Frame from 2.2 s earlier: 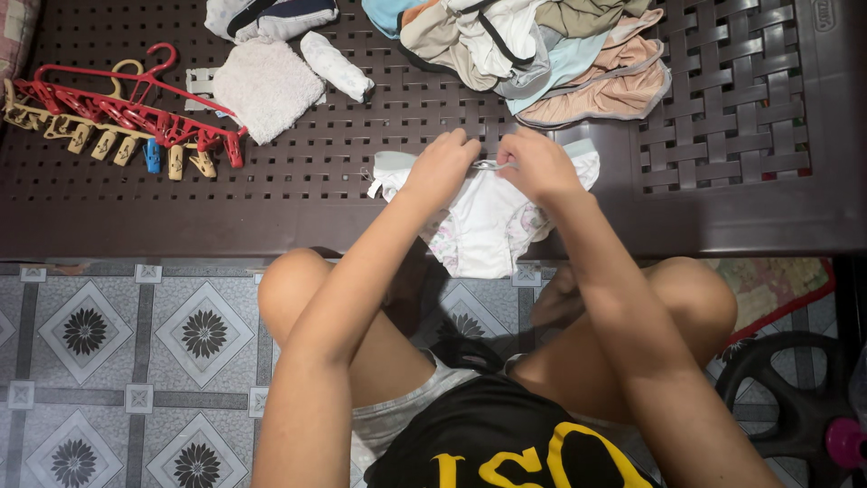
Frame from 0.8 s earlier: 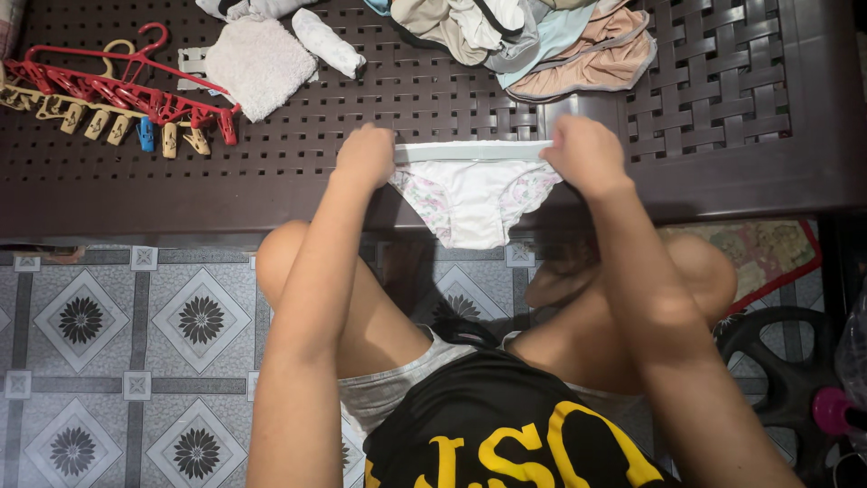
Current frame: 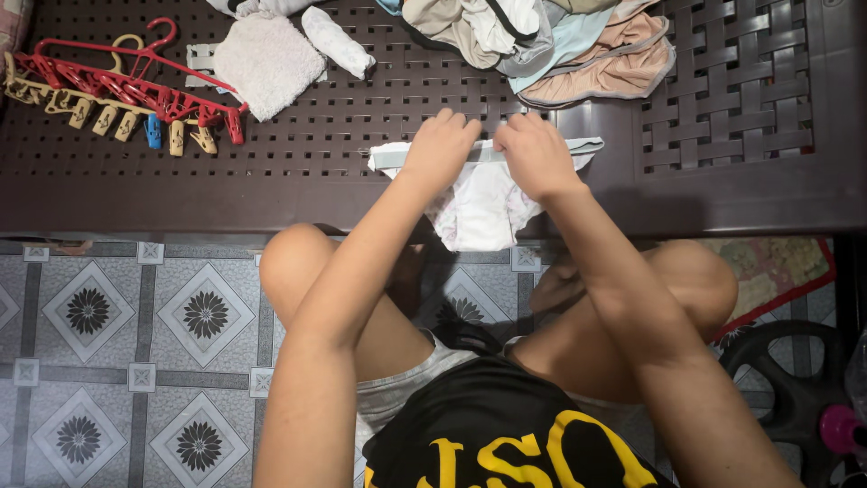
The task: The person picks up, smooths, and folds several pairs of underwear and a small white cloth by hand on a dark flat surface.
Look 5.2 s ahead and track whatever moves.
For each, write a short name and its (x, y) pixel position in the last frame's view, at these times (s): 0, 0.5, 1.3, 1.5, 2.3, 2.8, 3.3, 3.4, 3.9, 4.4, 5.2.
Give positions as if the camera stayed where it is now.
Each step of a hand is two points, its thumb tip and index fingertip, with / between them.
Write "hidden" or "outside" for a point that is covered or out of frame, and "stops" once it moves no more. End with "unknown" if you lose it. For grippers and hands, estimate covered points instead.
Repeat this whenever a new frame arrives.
white floral underwear with gray waistband: (481, 194) (483, 196) (482, 195) (482, 197) (482, 192) (484, 190) (480, 192) (485, 194) (500, 183) (514, 179) (489, 181)
left hand: (461, 145)/(468, 136) (456, 171)/(462, 159) (461, 171)/(454, 161) (460, 176)/(462, 158) (457, 186)/(456, 175) (463, 179)/(467, 160) (474, 191)/(467, 181) (477, 190)/(472, 176) (486, 189)/(488, 177) (506, 209)/(515, 192) (494, 181)/(498, 146)
right hand: (508, 147)/(502, 149) (496, 182)/(508, 173) (505, 175)/(515, 166) (498, 179)/(504, 165) (491, 187)/(511, 180) (495, 178)/(501, 163) (488, 201)/(501, 192) (492, 196)/(500, 184) (523, 199)/(534, 176) (539, 132)/(541, 113) (516, 161)/(508, 148)

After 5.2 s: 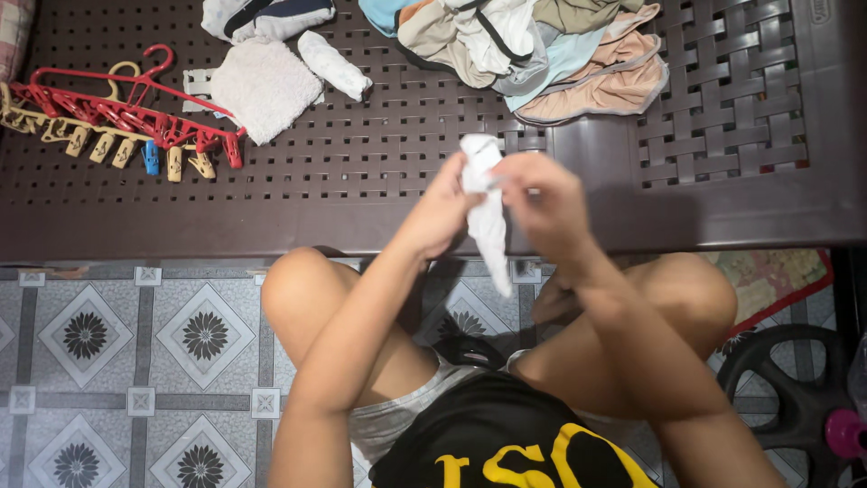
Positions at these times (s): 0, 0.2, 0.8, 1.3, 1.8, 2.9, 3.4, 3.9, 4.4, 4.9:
white floral underwear with gray waistband: (485, 197) (466, 176) (462, 163) (477, 180) (478, 179) (488, 166) (492, 201) (488, 185) (486, 174) (476, 177)
left hand: (489, 196)/(492, 162) (452, 164)/(470, 138) (463, 185)/(444, 131) (485, 190)/(476, 167) (465, 176)/(471, 162) (483, 176)/(471, 176) (482, 184)/(477, 189) (472, 198)/(462, 165) (448, 170)/(445, 164) (440, 165)/(446, 166)
right hand: (510, 177)/(502, 165) (476, 203)/(466, 192) (516, 209)/(496, 189) (493, 180)/(498, 176) (497, 180)/(485, 170) (499, 184)/(484, 171) (491, 204)/(490, 161) (503, 192)/(499, 172) (524, 167)/(512, 149) (516, 174)/(512, 155)

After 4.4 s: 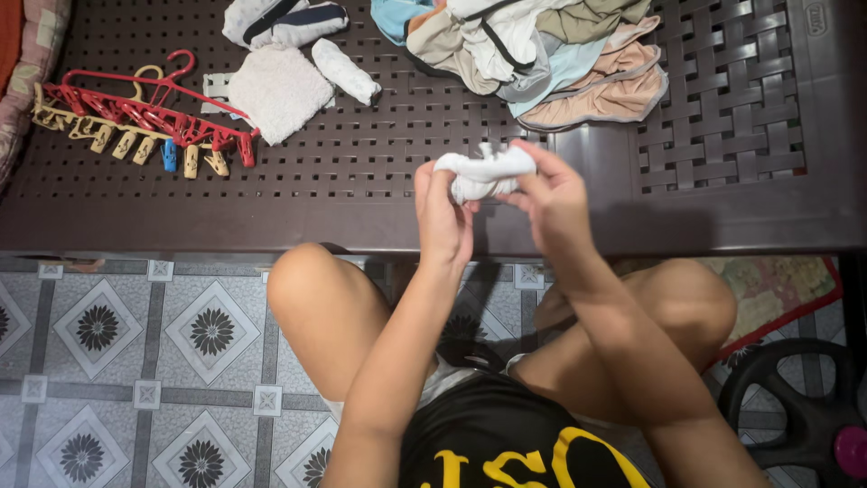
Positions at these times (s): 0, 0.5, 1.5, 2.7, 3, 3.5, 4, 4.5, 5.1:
white floral underwear with gray waistband: (484, 172) (473, 175) (486, 183) (493, 183) (494, 183) (479, 183) (497, 178) (504, 181) (485, 175)
left hand: (445, 168)/(443, 162) (438, 163)/(444, 164) (461, 178)/(464, 146) (439, 175)/(460, 160) (472, 182)/(470, 162) (448, 165)/(448, 155) (449, 162)/(445, 160) (479, 182)/(485, 166) (451, 157)/(445, 148)
right hand: (521, 166)/(510, 148) (513, 172)/(510, 154) (508, 196)/(515, 173) (535, 180)/(531, 149) (515, 187)/(536, 174) (509, 177)/(514, 165) (539, 160)/(534, 149) (520, 179)/(534, 153) (517, 164)/(521, 146)

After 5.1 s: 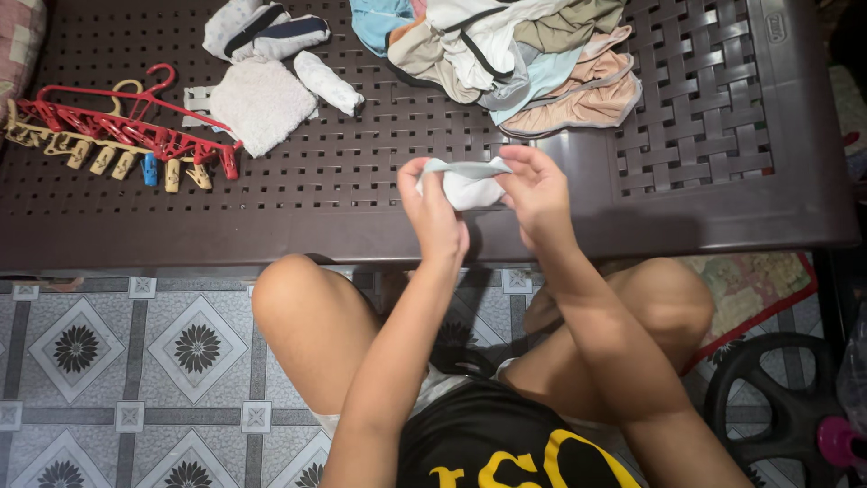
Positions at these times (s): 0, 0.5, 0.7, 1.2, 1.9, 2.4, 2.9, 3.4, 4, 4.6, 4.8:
white floral underwear with gray waistband: (470, 183) (489, 189) (499, 199) (450, 199) (346, 147) (240, 98) stops
white underwear with black trim: (478, 37) (478, 37) (478, 37) (478, 37) (478, 37) (478, 37) (489, 26) (451, 160) (456, 194) (470, 178) (486, 167)
left hand: (437, 166)/(430, 158) (436, 171)/(434, 170) (450, 196)/(455, 189) (404, 162)/(414, 169) (294, 160)/(271, 145) (405, 165)/(386, 135) (430, 178)/(425, 155) (433, 183)/(411, 133) (434, 176)/(457, 174) (428, 161)/(425, 157) (359, 168)/(355, 153)
right hand: (501, 172)/(505, 154) (525, 164)/(521, 169) (537, 148)/(543, 151) (485, 180)/(481, 175) (372, 148)/(373, 152) (460, 117)/(464, 101) (480, 100)/(488, 76) (497, 151)/(483, 151) (467, 189)/(467, 151) (536, 163)/(533, 165) (599, 152)/(580, 132)

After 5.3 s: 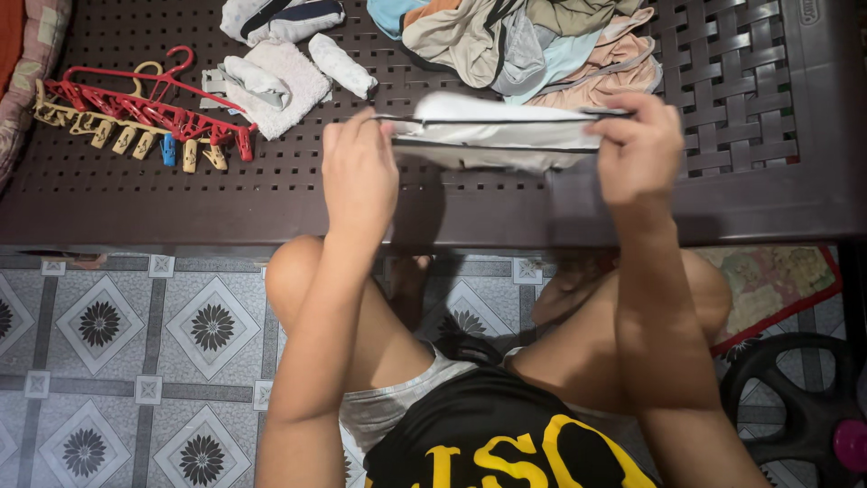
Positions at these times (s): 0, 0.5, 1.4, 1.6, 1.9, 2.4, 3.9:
white underwear with black trim: (490, 133) (485, 123) (504, 178) (492, 222) (483, 196) (478, 193) (489, 197)
left hand: (386, 132)/(379, 123) (390, 129)/(376, 109) (370, 156)/(363, 147) (361, 177)/(362, 167) (393, 144)/(391, 134) (388, 142)/(381, 130) (439, 172)/(434, 136)
right hand: (608, 143)/(586, 131) (595, 138)/(600, 92) (638, 189)/(640, 189) (680, 181)/(667, 180) (567, 144)/(564, 129) (565, 145)/(569, 125) (450, 161)/(451, 160)

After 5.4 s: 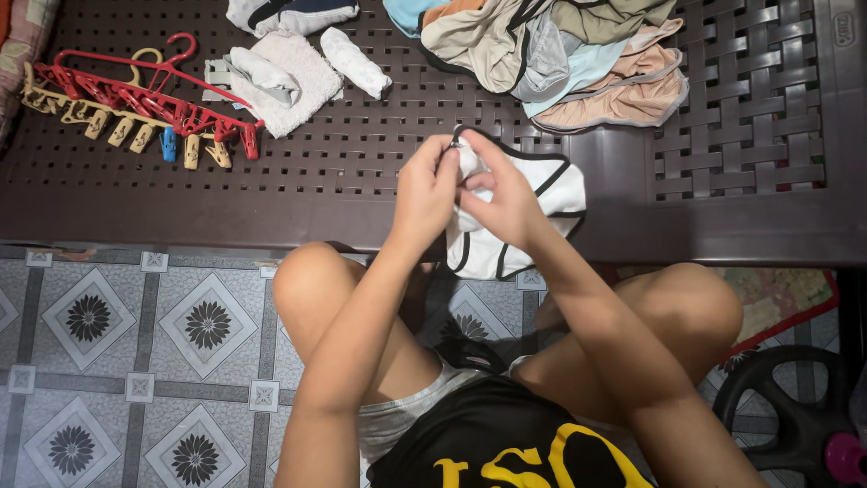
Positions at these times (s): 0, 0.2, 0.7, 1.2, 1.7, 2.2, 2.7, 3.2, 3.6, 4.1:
white underwear with black trim: (515, 206) (498, 159) (504, 181) (483, 135) (423, 144) (450, 126) (496, 146) (490, 166) (483, 175) (508, 175)
left hand: (456, 155)/(459, 148) (435, 136)/(455, 121) (483, 196)/(501, 131) (422, 153)/(373, 93) (478, 156)/(402, 95) (421, 133)/(329, 76) (384, 149)/(385, 138) (415, 192)/(410, 117) (416, 188)/(403, 126) (424, 220)/(403, 139)
right hand: (459, 198)/(465, 143) (512, 170)/(520, 113) (496, 194)/(487, 180) (613, 112)/(613, 92) (481, 211)/(487, 199) (529, 194)/(515, 183) (595, 134)/(599, 121) (571, 149)/(566, 129) (569, 154)/(559, 133) (602, 135)/(619, 115)

